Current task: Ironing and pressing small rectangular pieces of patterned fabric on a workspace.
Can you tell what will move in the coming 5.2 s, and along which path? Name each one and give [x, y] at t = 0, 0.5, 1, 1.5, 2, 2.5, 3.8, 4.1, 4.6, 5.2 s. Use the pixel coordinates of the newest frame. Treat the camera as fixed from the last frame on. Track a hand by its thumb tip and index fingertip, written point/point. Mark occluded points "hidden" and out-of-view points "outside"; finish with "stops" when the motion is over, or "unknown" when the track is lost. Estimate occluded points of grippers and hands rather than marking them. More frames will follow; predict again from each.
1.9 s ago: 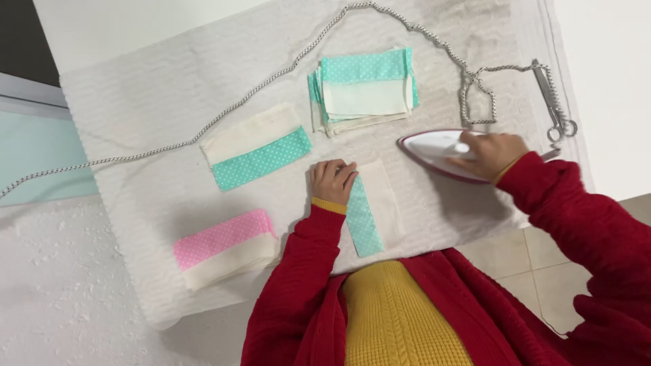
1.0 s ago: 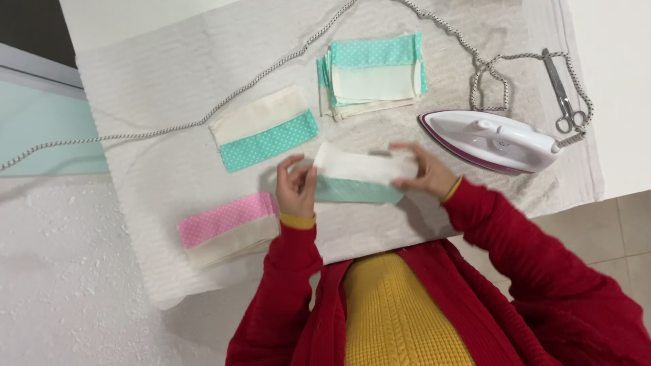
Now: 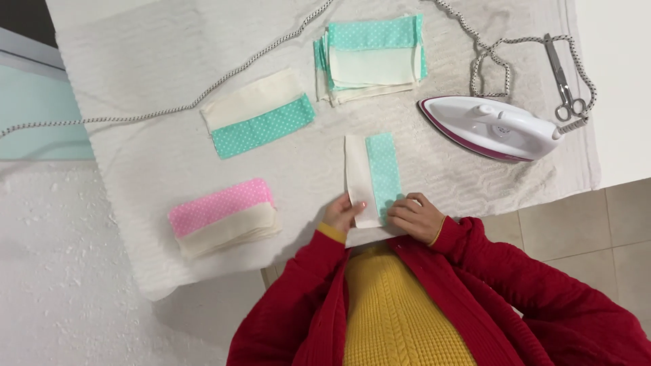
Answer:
white and maroon iron: [489, 128] [489, 128] [489, 128] [489, 128] [489, 128] [489, 128] [489, 128] [493, 133] [453, 142] [431, 140]
left hand: [363, 202]/[363, 192] [353, 156]/[349, 148] [345, 153]/[339, 146] [345, 152]/[343, 148] [342, 163]/[346, 154] [343, 168]/[346, 155] [379, 174]/[381, 147] [380, 173]/[382, 147] [374, 174]/[372, 151] [352, 174]/[346, 153]
right hand: [400, 223]/[391, 217] [374, 154]/[366, 127] [370, 153]/[370, 140] [368, 151]/[368, 142] [374, 153]/[370, 148] [379, 153]/[371, 148] [439, 139]/[434, 128] [478, 135]/[504, 128] [433, 160]/[450, 137] [413, 157]/[430, 136]

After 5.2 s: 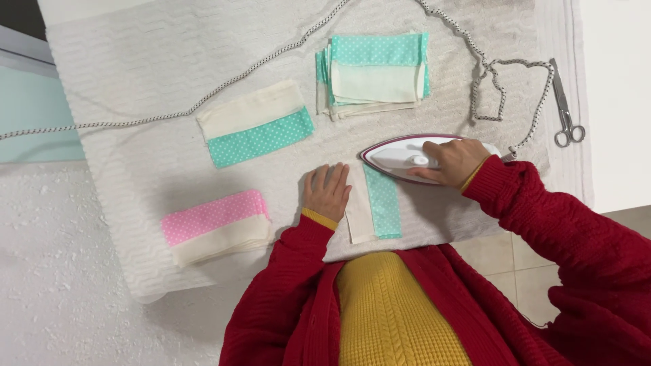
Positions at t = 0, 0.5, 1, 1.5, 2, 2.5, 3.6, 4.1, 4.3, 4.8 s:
white and maroon iron: [429, 159] [426, 162] [405, 163] [394, 161] [435, 160] [449, 150] [385, 150] [383, 150] [388, 150] [453, 162]
left hand: [350, 187]/[344, 166] [355, 191]/[354, 172] [337, 188]/[332, 173] [323, 182]/[319, 169] [332, 185]/[339, 167] [331, 186]/[337, 168] [315, 181]/[309, 167] [315, 180]/[308, 165] [316, 179]/[310, 164] [375, 159]/[376, 147]
right hand: [411, 174]/[428, 153] [406, 177]/[424, 156] [384, 183]/[404, 162] [373, 182]/[392, 159] [416, 171]/[434, 154] [430, 160]/[453, 146] [363, 166]/[388, 152] [361, 166]/[383, 149] [364, 171]/[390, 154] [439, 164]/[465, 154]

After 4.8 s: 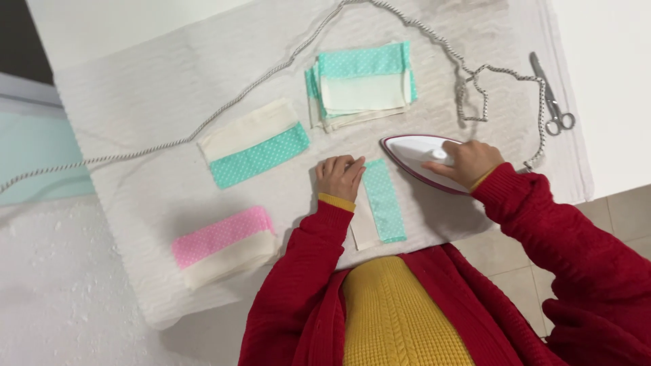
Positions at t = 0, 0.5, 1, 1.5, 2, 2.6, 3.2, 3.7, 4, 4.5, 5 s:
white and maroon iron: [445, 164] [485, 152] stops
teal dotted and cream fabric piece: [372, 204] [375, 208] [365, 138] [373, 72] stops
teal dotted and cream fabric piece: [253, 143] [253, 143] [253, 143] [253, 143] [255, 127] [257, 134] [373, 197] [378, 203] [381, 205] [385, 203] [386, 207]
left hand: [362, 170]/[362, 159] [369, 175]/[365, 168] [337, 108]/[332, 75] [269, 80]/[262, 77] [292, 98]/[287, 101] [263, 132]/[257, 128] [358, 152]/[359, 142] [357, 189]/[327, 167] [366, 180]/[345, 151] [369, 173]/[359, 145] [357, 174]/[359, 160]
right hand: [426, 168]/[451, 155] [393, 191]/[405, 146] [391, 152]/[392, 116] [423, 24]/outside [422, 132]/[421, 123] [368, 167]/[366, 147] [388, 211]/[383, 205] [401, 239]/[400, 240] [400, 218]/[411, 216] [373, 174]/[371, 161] [376, 171]/[375, 165]

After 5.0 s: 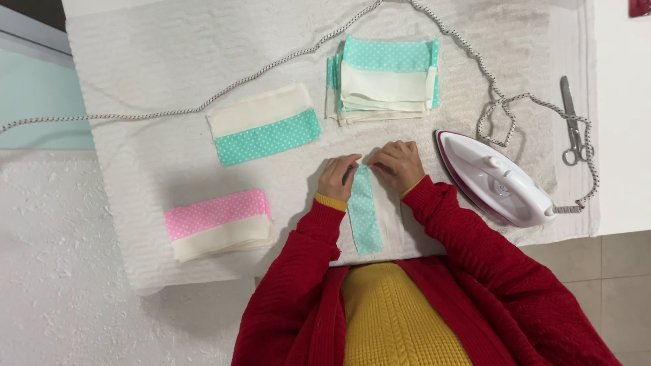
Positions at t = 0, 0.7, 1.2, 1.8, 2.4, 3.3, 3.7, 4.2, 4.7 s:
white and maroon iron: [495, 179] [495, 179] [495, 179] [495, 179] [495, 179] [495, 179] [491, 175] [455, 163] [432, 158]
left hand: [352, 170]/[357, 156] [354, 169]/[355, 163] [347, 173]/[352, 166] [344, 186]/[351, 171] [351, 187]/[363, 170] [363, 186]/[385, 160] [365, 184]/[389, 159] [364, 186]/[383, 165] [353, 183]/[356, 166]
right hand: [372, 169]/[372, 164] [367, 171]/[364, 162] [373, 170]/[372, 166] [375, 171]/[370, 168] [395, 170]/[390, 164] [417, 172]/[406, 160] [480, 174]/[498, 167] [440, 178]/[452, 154] [416, 177]/[429, 155]

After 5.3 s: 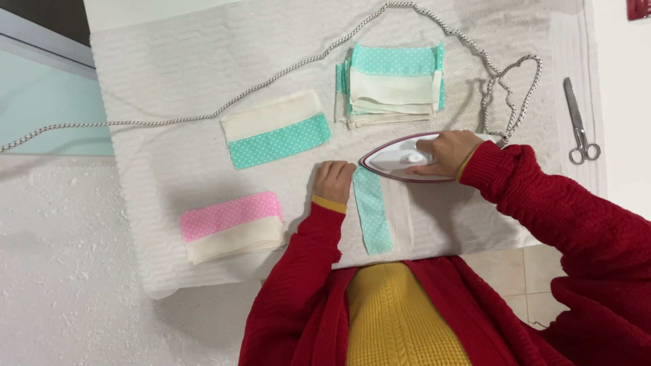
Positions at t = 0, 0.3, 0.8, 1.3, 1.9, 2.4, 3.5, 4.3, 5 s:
white and maroon iron: [425, 157] [421, 157] [405, 162] [408, 162] [463, 168] [431, 165] [508, 171] [534, 176] [534, 176]
left hand: [350, 172]/[352, 167] [347, 175]/[350, 168] [319, 176]/[320, 162] [325, 177]/[331, 159] [357, 187]/[361, 168] [354, 185]/[356, 172] [383, 171]/[380, 167] [349, 240]/[340, 226] [382, 235]/[383, 228]
right hand: [408, 177]/[421, 152] [402, 176]/[415, 154] [386, 179]/[407, 162] [390, 180]/[409, 163] [449, 181]/[466, 165] [413, 181]/[424, 157] [480, 173]/[505, 152] [394, 186]/[383, 144] [411, 238]/[409, 220]

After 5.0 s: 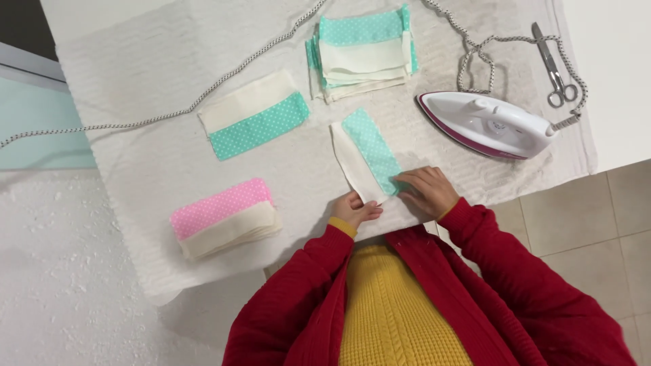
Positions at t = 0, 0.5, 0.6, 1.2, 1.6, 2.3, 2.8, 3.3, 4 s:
white and maroon iron: [486, 125] [486, 125] [486, 125] [486, 125] [486, 125] [486, 125] [486, 125] [486, 125] [514, 110]
teal dotted and cream fabric piece: [367, 159] [377, 170] [381, 174] [392, 175] [397, 173] stops
left hand: [374, 201]/[374, 195] [370, 197]/[369, 188] [366, 176]/[364, 171] [366, 143]/[364, 134] [372, 144]/[368, 134] [361, 152]/[368, 142] [376, 160]/[385, 139] [385, 157]/[392, 134] [385, 155]/[395, 130]
right hand: [402, 197]/[397, 179] [406, 212]/[407, 201] [402, 180]/[406, 169] [390, 140]/[394, 129] [383, 143]/[387, 127] [407, 139]/[394, 133] [413, 138]/[396, 132] [418, 136]/[406, 127] [493, 115]/[511, 98]

